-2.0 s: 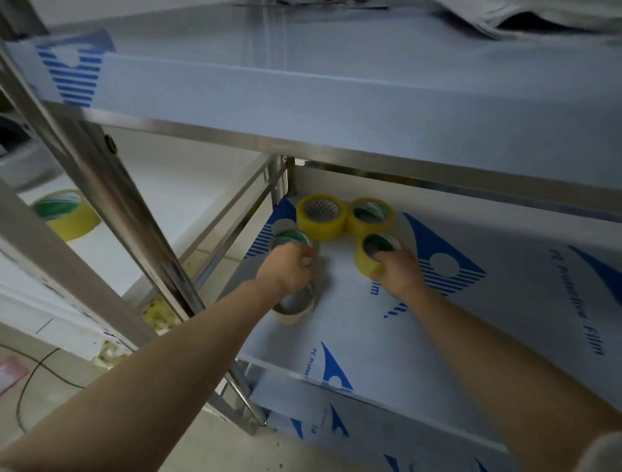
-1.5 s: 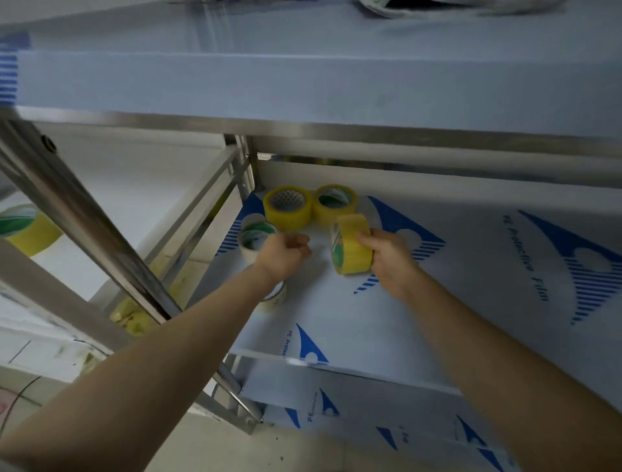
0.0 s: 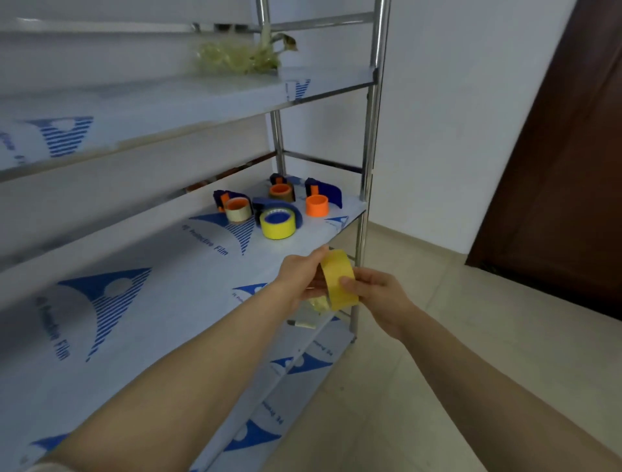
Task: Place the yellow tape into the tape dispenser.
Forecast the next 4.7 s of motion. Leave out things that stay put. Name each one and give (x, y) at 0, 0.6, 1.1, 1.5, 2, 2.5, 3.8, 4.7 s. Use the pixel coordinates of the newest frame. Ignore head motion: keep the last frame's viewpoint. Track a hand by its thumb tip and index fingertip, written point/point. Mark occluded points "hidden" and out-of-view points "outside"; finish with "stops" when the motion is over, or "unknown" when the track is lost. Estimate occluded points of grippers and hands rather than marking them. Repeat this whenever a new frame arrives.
yellow tape roll: (339, 279) (354, 184) (343, 161) (326, 158) (317, 165) (319, 183) (325, 168) (327, 164)
orange and blue tape dispenser: (321, 200) (321, 200) (323, 197) (316, 203) (313, 193) (314, 194) (313, 178) (305, 162)
left hand: (329, 247)/(328, 265) (326, 194)/(326, 196) (328, 194)/(324, 196) (332, 199)/(296, 195) (329, 184)/(293, 179) (333, 177)/(296, 178) (321, 162)/(317, 168) (335, 167)/(324, 162)
right hand: (340, 281)/(335, 274) (352, 181)/(352, 178) (340, 157)/(339, 156) (327, 151)/(321, 153) (316, 152)/(308, 155) (314, 169)/(309, 173) (332, 172)/(328, 166) (326, 157)/(322, 161)

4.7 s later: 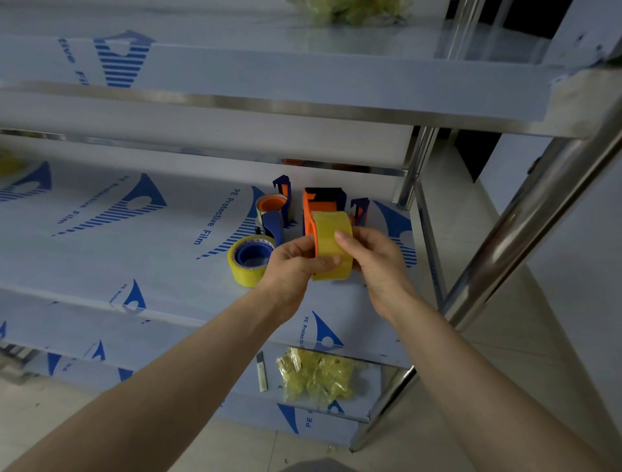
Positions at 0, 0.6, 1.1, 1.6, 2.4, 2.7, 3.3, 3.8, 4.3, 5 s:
yellow tape roll: (332, 245) (329, 249) (333, 257) (334, 255) (336, 253) (372, 236) (345, 265) (332, 239) (328, 230) (326, 229)
orange and blue tape dispenser: (321, 214) (314, 221) (316, 243) (313, 242) (308, 264) (297, 243) (328, 230) (303, 204) (323, 190) (312, 194)
left hand: (338, 262)/(340, 237) (330, 249)/(337, 236) (335, 251)/(338, 244) (336, 263)/(338, 245) (315, 235)/(327, 236) (293, 232)/(290, 226) (346, 243)/(350, 233) (352, 263)/(321, 215) (350, 258)/(338, 220) (346, 256)/(333, 238)
right hand: (334, 232)/(336, 232) (337, 238)/(346, 209) (339, 233)/(343, 234) (347, 214)/(344, 218) (334, 246)/(336, 233) (377, 225)/(374, 213) (356, 205)/(359, 219) (354, 220)/(354, 226) (344, 223)/(347, 212) (328, 191)/(325, 191)

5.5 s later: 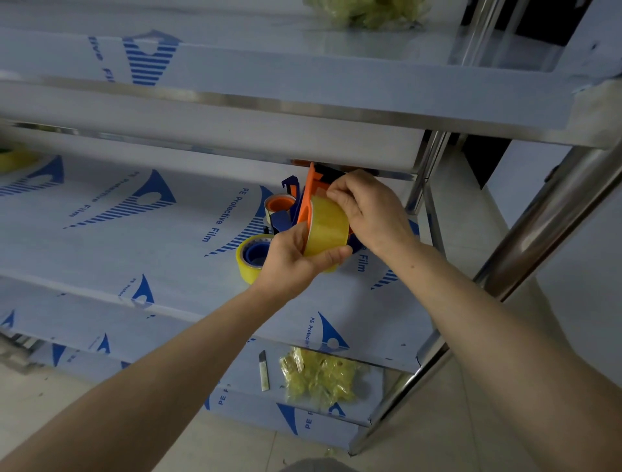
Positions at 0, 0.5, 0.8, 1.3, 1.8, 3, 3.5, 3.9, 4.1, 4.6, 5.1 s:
yellow tape roll: (328, 230) (326, 235) (324, 244) (320, 250) (323, 279) (336, 295) (337, 305) (333, 302) (332, 307) (327, 311) (326, 312)
orange and blue tape dispenser: (311, 200) (316, 197) (324, 202) (331, 210) (335, 316) (324, 259) (326, 267) (327, 264) (325, 266) (325, 268) (329, 271)
left hand: (346, 252)/(339, 238) (345, 257)/(339, 238) (338, 240)/(337, 240) (334, 242)/(333, 247) (313, 228)/(341, 254) (343, 327)/(346, 304) (333, 290)/(340, 291) (339, 294)/(343, 293) (336, 288)/(333, 313) (325, 295)/(331, 306) (331, 303)/(333, 305)
right hand: (330, 186)/(332, 188) (338, 175)/(338, 179) (343, 167)/(343, 176) (351, 156)/(349, 166) (332, 184)/(328, 192) (340, 248)/(342, 245) (336, 249)/(338, 246) (342, 244)/(344, 243) (341, 245)/(342, 244) (332, 245)/(336, 246) (337, 249)/(342, 248)

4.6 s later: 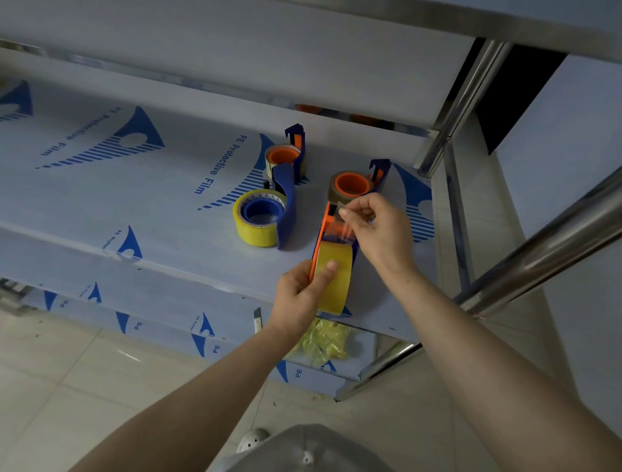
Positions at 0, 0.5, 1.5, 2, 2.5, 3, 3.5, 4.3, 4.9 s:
yellow tape roll: (333, 278) (332, 278) (334, 277) (335, 275) (333, 274) (334, 276) (330, 276) (310, 269) (309, 267)
orange and blue tape dispenser: (334, 232) (339, 235) (340, 236) (338, 234) (342, 232) (345, 234) (348, 238) (333, 236) (334, 237)
left hand: (333, 261)/(337, 273) (339, 270)/(340, 272) (343, 260)/(339, 273) (343, 259)/(343, 270) (342, 266)/(337, 274) (346, 267)/(339, 277) (334, 267)/(336, 274) (312, 244)/(312, 259) (311, 244)/(311, 260)
right hand: (344, 206)/(348, 207) (348, 210)/(353, 210) (348, 215)/(352, 214) (338, 208)/(348, 210) (347, 204)/(352, 206) (354, 198)/(359, 201) (358, 191)/(363, 194) (342, 198)/(347, 202) (338, 217)/(334, 221)

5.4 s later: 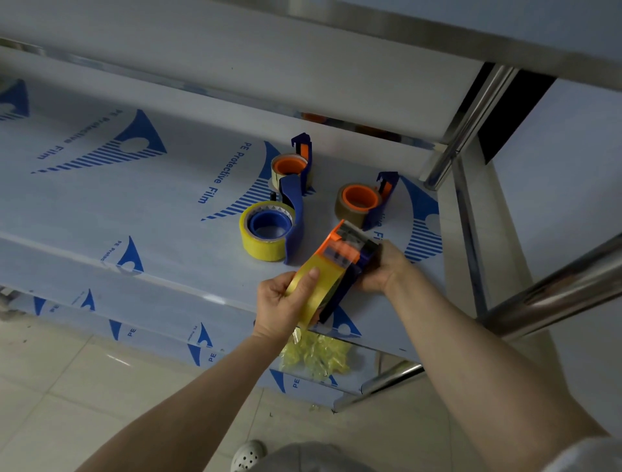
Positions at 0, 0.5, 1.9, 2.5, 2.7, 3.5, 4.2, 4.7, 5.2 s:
yellow tape roll: (314, 288) (316, 291) (313, 291) (294, 280) (256, 272) outside outside outside outside
orange and blue tape dispenser: (342, 255) (343, 257) (344, 255) (327, 246) (292, 219) outside outside outside outside
left hand: (314, 271)/(318, 286) (313, 271)/(318, 285) (313, 271)/(316, 289) (278, 225)/(290, 250) (224, 218)/(248, 249) outside outside outside outside
right hand: (354, 244)/(340, 243) (342, 217)/(339, 226) (358, 230)/(348, 231) (363, 217)/(359, 225) (275, 248)/(289, 225) outside outside outside outside

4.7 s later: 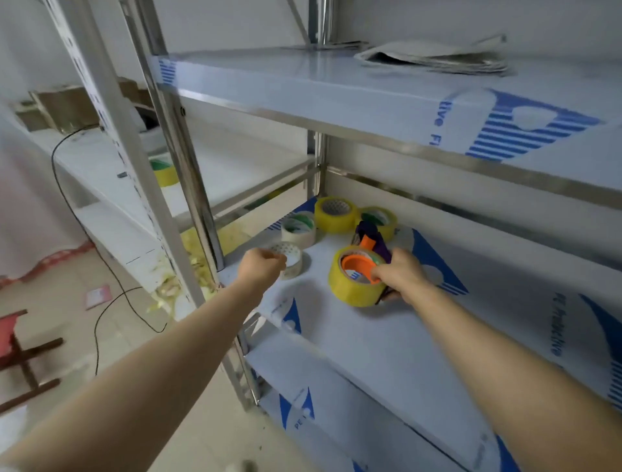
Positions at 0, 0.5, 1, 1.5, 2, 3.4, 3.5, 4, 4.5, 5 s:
yellow tape roll: (358, 275) (313, 237) (314, 235) (313, 242) (306, 235) (306, 235) (306, 235) (306, 235) (306, 235) hidden
orange and blue tape dispenser: (365, 255) (328, 226) (328, 225) (323, 231) (320, 226) (320, 226) (320, 226) (320, 226) (320, 226) hidden
whitish tape roll with green core: (298, 230) (302, 229) (304, 233) (297, 206) (301, 200) (296, 223) (295, 220) (292, 223) (292, 223) hidden
left hand: (282, 258)/(283, 261) (282, 227)/(291, 223) (289, 233)/(293, 228) (287, 207)/(296, 205) (294, 206)/(300, 203) (303, 228)/(298, 236) (301, 222)/(296, 230) (302, 245)/(299, 245) (338, 262)/(348, 261) outside
right hand: (369, 277)/(374, 266) (341, 245)/(350, 245) (339, 246)/(353, 243) (334, 250)/(346, 246) (350, 237)/(349, 244) (370, 234)/(370, 232) (366, 232)/(368, 229) (358, 238)/(358, 234) (380, 276)/(392, 267) outside

